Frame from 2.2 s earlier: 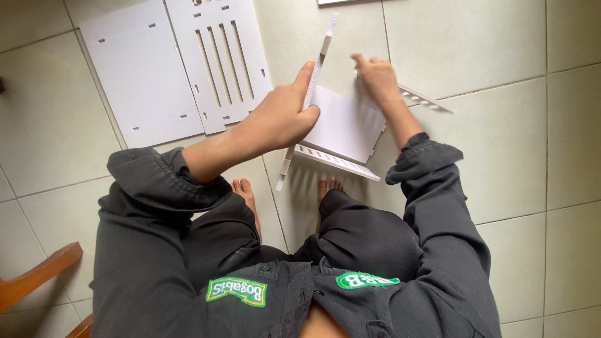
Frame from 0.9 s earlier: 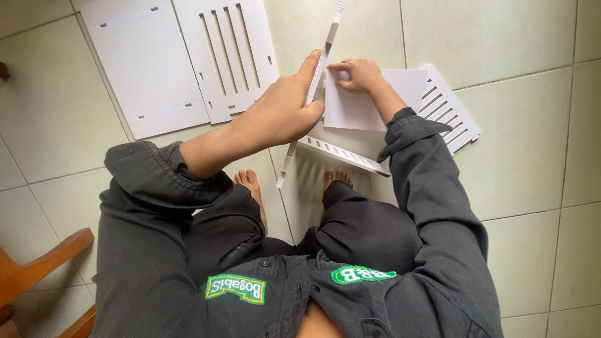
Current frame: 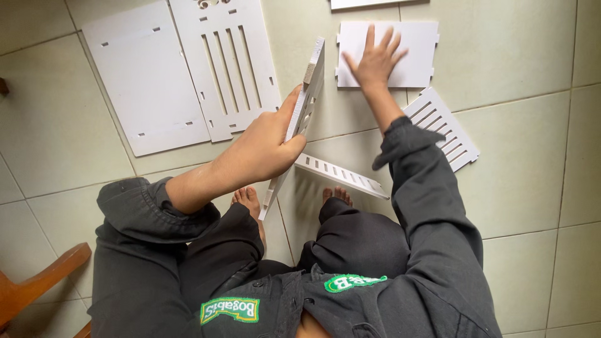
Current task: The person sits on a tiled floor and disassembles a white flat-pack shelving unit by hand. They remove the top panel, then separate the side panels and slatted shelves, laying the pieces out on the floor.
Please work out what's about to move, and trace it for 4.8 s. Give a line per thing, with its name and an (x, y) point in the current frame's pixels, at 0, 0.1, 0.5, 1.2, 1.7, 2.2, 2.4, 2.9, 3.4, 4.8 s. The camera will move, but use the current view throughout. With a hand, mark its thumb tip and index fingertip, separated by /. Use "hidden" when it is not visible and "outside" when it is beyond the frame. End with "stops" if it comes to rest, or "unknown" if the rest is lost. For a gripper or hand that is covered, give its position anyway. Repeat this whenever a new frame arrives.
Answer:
tall white slotted side panel with ornament: (300, 117) (300, 116) (298, 118) (309, 108) (268, 40) (296, 34) (290, 44) stops
tall white slotted side panel with ornament: (228, 58) (228, 58) (228, 58) (228, 58) (228, 58) (228, 58) (228, 58) (194, 52) (207, 65) (207, 65)
small white slatted panel: (341, 176) (340, 176) (338, 183) (361, 144) (372, 127) (354, 131) (354, 124) (351, 110) (380, 73) (402, 117)
plain white shelf panel with tabs: (387, 54) (385, 54) (383, 36) (383, 36) (383, 36) (383, 36) (383, 36) (383, 36) (383, 36) hidden
left hand: (296, 139)/(297, 79) (296, 139)/(296, 78) (294, 143)/(294, 85) (297, 137)/(296, 86) (233, 41)/(238, 22) outside (247, 10)/outside (242, 37)/(227, 3) (281, 61)/(269, 19) unknown
right hand: (344, 58)/(366, 30) (335, 75)/(358, 39) (334, 130)/(343, 107) (317, 176)/(289, 160) (354, 93)/(354, 57) (335, 69)/(340, 62) (338, 64)/(340, 60) (326, 59)/(340, 54) (355, 9)/outside (395, 52)/(452, 41)

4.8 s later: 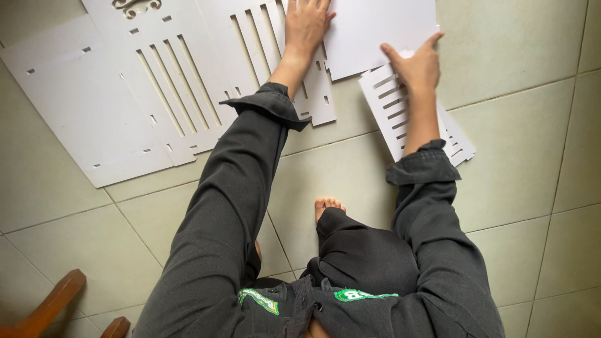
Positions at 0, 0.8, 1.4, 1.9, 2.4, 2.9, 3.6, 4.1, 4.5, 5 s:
tall white slotted side panel with ornament: (169, 73) (169, 73) (169, 73) (169, 73) (169, 73) (169, 73) (169, 73) (169, 73) (207, 94) (209, 88)
small white slatted panel: (454, 143) (454, 143) (397, 186) (416, 150) (402, 146) (379, 160) stops
small white slatted panel: (396, 113) (377, 110) (393, 83) (393, 93) (385, 104) stops
right hand: (385, 50)/(446, 34) (437, 90)/(444, 76) (382, 186)/(414, 144) (400, 173)/(373, 141) (392, 163)/(364, 142) (301, 152)/(300, 146) (287, 178)/(283, 172) (267, 143)/(268, 128) (249, 147)/(259, 126) (254, 128)/(273, 115)

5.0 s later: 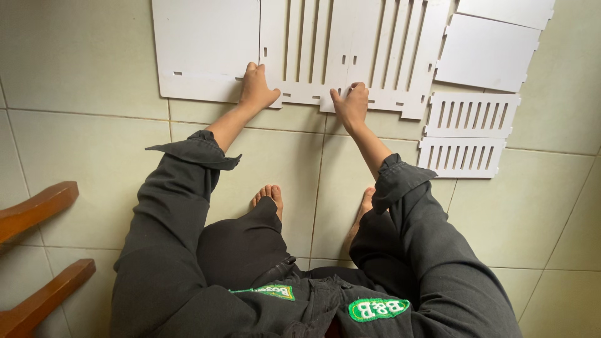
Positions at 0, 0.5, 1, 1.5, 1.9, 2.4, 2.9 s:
tall white slotted side panel with ornament: (307, 36) (307, 26) (306, 21) (312, 18) (293, 50) (288, 103) (304, 94)
small white slatted panel: (460, 158) (460, 158) (460, 158) (460, 158) (460, 158) (460, 158) (457, 141)
left hand: (275, 88)/(264, 75) (275, 89)/(261, 77) (277, 92)/(259, 77) (280, 91)/(275, 95) outside (207, 110)/(242, 124) (275, 136)/(267, 123)
right hand: (333, 91)/(354, 86) (337, 96)/(353, 92) (332, 95)/(346, 91) (359, 66)/(357, 85) (361, 70)/(359, 93) (323, 80)/(324, 79) (446, 145)/(505, 135)

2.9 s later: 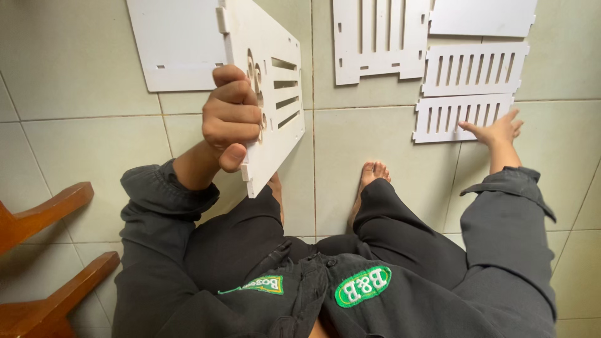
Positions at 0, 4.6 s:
small white slatted panel: (463, 118) (387, 162)
right hand: (455, 121)/(520, 105) (329, 111)/(318, 104)

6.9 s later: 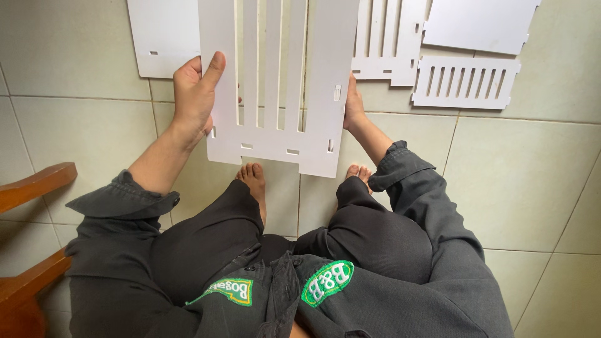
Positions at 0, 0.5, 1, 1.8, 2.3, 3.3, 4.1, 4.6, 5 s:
left hand: (220, 51)/(229, 67) (222, 53)/(232, 68) (221, 55)/(231, 69) (227, 65)/(238, 77) (225, 66)/(234, 81) (228, 74)/(237, 85) (226, 75)/(233, 86) stops
right hand: (352, 70)/(327, 78) (350, 76)/(325, 83) (349, 76)/(325, 82) (315, 98)/(309, 101) (316, 98)/(309, 100) (326, 100)/(324, 106) (316, 52)/(329, 1) (304, 57)/(309, 11) (293, 65)/(286, 22)

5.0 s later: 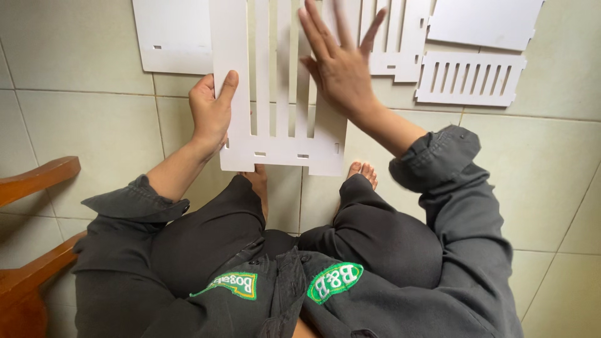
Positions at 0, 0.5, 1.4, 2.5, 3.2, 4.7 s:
tall white slotted side panel with ornament: (280, 61) (282, 63) (282, 63) (281, 59) (300, 63) (335, 65)
small white slatted panel: (470, 78) (470, 78) (470, 78) (470, 80) (566, 29) (200, 67)
left hand: (232, 73)/(238, 83) (233, 70)/(238, 80) (233, 70)/(238, 82) (221, 71)/(234, 85) (237, 81)/(243, 67) (172, 84)/(189, 82)
right hand: (301, 64)/(295, 20) (305, 101)/(298, 65) (353, 55)/(335, 28) (471, 95)/(526, 98) (574, 58)/(576, 48) (398, 83)/(375, 80)

